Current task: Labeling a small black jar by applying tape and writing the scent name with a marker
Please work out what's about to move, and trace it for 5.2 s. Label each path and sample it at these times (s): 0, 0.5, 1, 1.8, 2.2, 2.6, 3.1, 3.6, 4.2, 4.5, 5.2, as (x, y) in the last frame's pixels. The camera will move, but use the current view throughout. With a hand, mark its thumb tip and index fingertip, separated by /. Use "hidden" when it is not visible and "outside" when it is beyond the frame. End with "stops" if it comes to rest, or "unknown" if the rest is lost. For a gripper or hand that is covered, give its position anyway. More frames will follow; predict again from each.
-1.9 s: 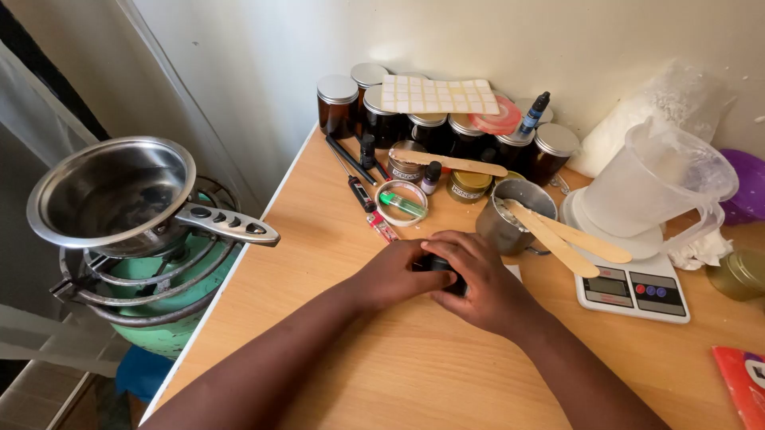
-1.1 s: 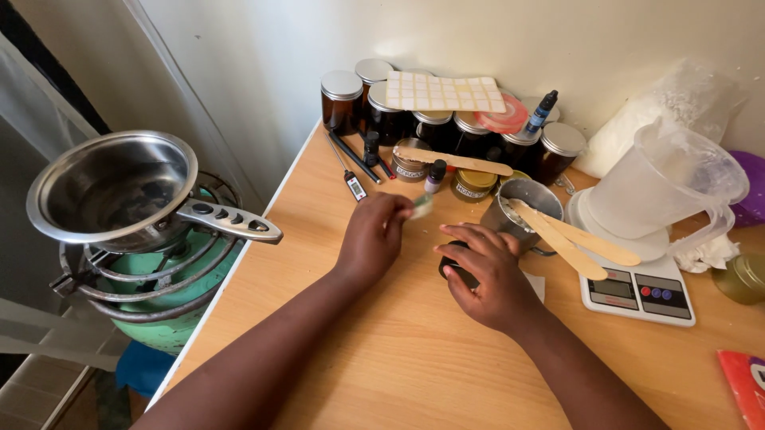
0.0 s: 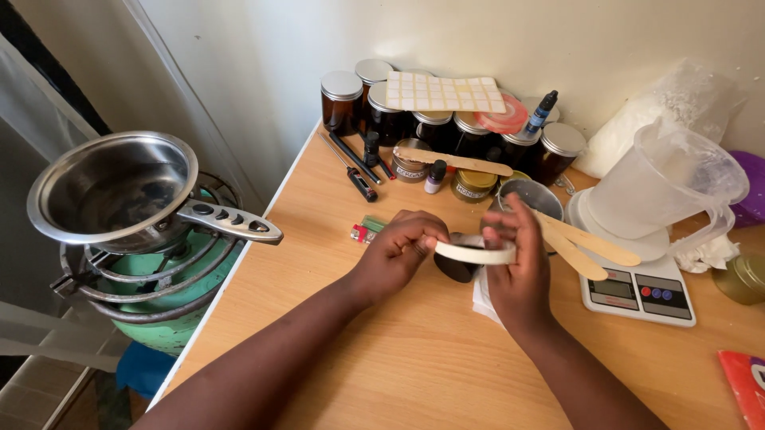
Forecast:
white tape roll: (473, 251) (426, 199) (431, 232) (397, 227) (417, 235) (415, 241) (413, 245) (416, 251) (412, 248) (412, 254) (398, 265)
small black jar: (457, 265) (451, 260) (444, 246) stops
left hand: (439, 237)/(451, 244) (439, 234)/(435, 223) (449, 265)/(451, 253) (415, 260)/(419, 252) (433, 270)/(437, 265) (427, 278)/(430, 280) (428, 281)/(419, 289) (424, 277)/(415, 292) (420, 274)/(408, 288) (419, 282)/(438, 264) (409, 283)/(383, 292)
right hand: (492, 234)/(512, 196) (437, 273)/(444, 233) (455, 245)/(459, 225) (456, 256)/(454, 261) (454, 254)/(454, 246) (453, 269)/(456, 273) (451, 258)/(446, 259) (446, 267)/(445, 274) (464, 256)/(452, 261) (444, 276)/(440, 278) (422, 288)/(420, 285)

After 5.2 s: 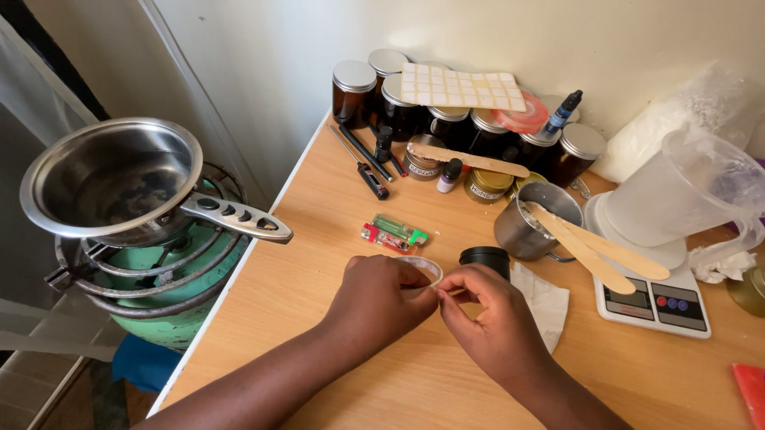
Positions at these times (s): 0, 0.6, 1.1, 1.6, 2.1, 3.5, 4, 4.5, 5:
white tape roll: (418, 272) (437, 279) (417, 286) (420, 288) (438, 292) (416, 218) (418, 220) stops
left hand: (427, 290)/(400, 299) (447, 300)/(430, 316) (432, 292)/(431, 310) (440, 296)/(428, 312) (444, 287)/(445, 306) (422, 240)/(426, 232) (424, 242)/(429, 235) (425, 244)/(428, 240) (423, 244)/(427, 242)
right hand: (441, 296)/(439, 293) (452, 304)/(454, 297) (455, 298)/(450, 295) (453, 298)/(452, 300) (463, 316)/(456, 313) (427, 304)/(420, 312) (422, 311)/(421, 318) (422, 311)/(447, 326) (448, 327)/(441, 321)

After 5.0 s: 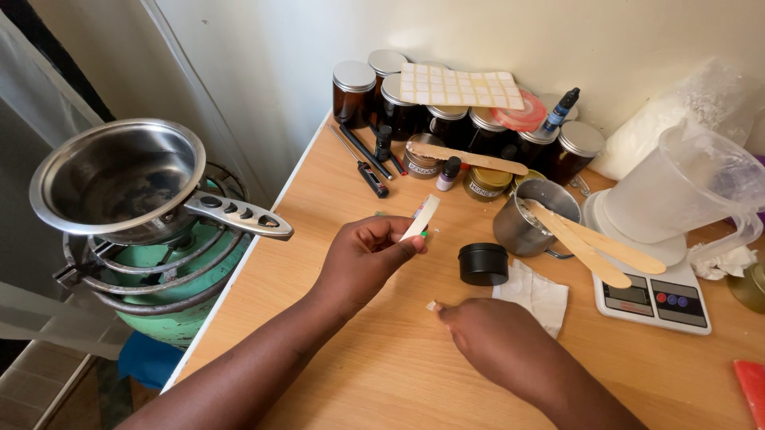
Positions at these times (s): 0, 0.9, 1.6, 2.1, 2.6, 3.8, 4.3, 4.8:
white tape roll: (420, 221) (422, 222) (422, 222) (427, 248) (427, 252) (442, 263) (424, 270) (427, 267)
left hand: (422, 240)/(426, 238) (423, 242)/(427, 240) (424, 246)/(427, 238) (451, 279)/(456, 274) (451, 281)/(424, 296) (450, 285)/(466, 271) (443, 275)/(446, 282) (441, 274)/(434, 292)
right hand: (447, 323)/(441, 317) (441, 307)/(448, 319) (460, 324)/(469, 332) (456, 276)/(452, 263) (457, 277)/(454, 276) (477, 269)/(481, 279) (493, 279)/(492, 284) (503, 285)/(501, 299)

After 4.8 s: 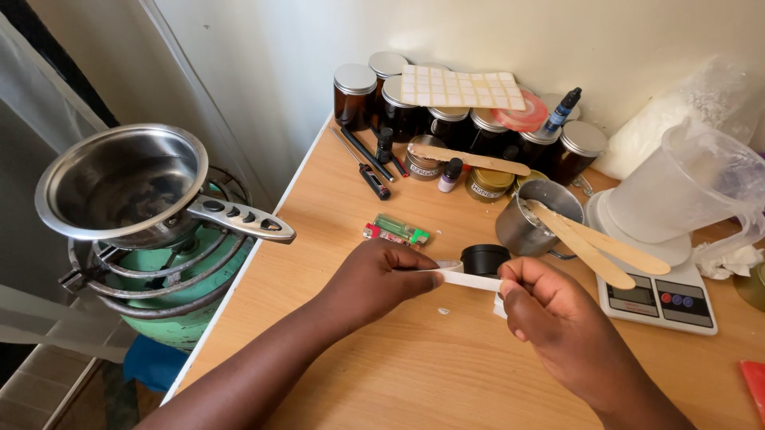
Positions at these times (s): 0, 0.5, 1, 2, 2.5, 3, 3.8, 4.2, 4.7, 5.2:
white tape roll: (428, 269) (413, 244) (421, 243) (407, 263) (409, 263) (421, 260) (420, 262) (414, 249) (429, 256) (441, 269)
left hand: (442, 276)/(435, 294) (431, 255)/(433, 250) (439, 276)/(441, 273) (434, 268)/(430, 276) (436, 268)/(436, 274) (433, 266)/(433, 266) (433, 263)/(430, 266) (430, 256)/(430, 258) (444, 277)/(443, 272) (459, 295)/(458, 297)
right hand: (505, 286)/(502, 301) (532, 255)/(513, 254) (474, 282)/(469, 279) (506, 271)/(502, 279) (507, 275)/(503, 282) (510, 278)/(505, 281) (508, 277)/(504, 285) (519, 269)/(508, 282) (545, 245)/(523, 267) (478, 292)/(478, 294)

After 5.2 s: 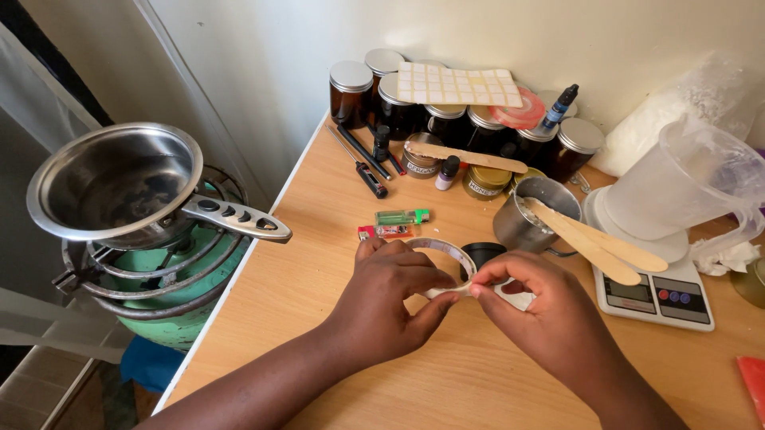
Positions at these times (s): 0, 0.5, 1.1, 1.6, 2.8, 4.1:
white tape roll: (439, 268) (440, 267) (441, 271) (436, 264) (443, 298) (434, 291)
left hand: (457, 294)/(456, 296) (458, 296)/(457, 296) (452, 298)/(450, 294) (451, 296)/(447, 294) (442, 306)/(434, 322) (427, 299)/(390, 297)
right hand: (476, 291)/(475, 293) (478, 293)/(476, 290) (472, 297)/(471, 307) (471, 299)/(475, 291) (451, 313)/(450, 316) (439, 303)/(444, 304)

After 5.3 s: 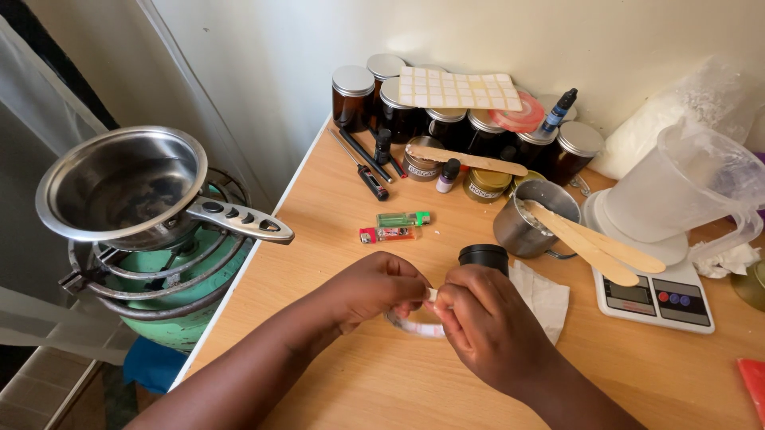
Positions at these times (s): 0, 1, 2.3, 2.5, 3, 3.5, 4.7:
white tape roll: (417, 317) (391, 292) stops
left hand: (426, 294)/(419, 309) (439, 278)/(439, 276) (436, 263)/(432, 269) (435, 265)/(433, 273) (432, 262)/(428, 271) (430, 260)/(427, 268) (427, 274)/(426, 268)
right hand: (448, 304)/(445, 305) (533, 242)/(494, 255) (491, 265)/(486, 262) (489, 267)/(486, 265) (485, 269)/(480, 268) stops

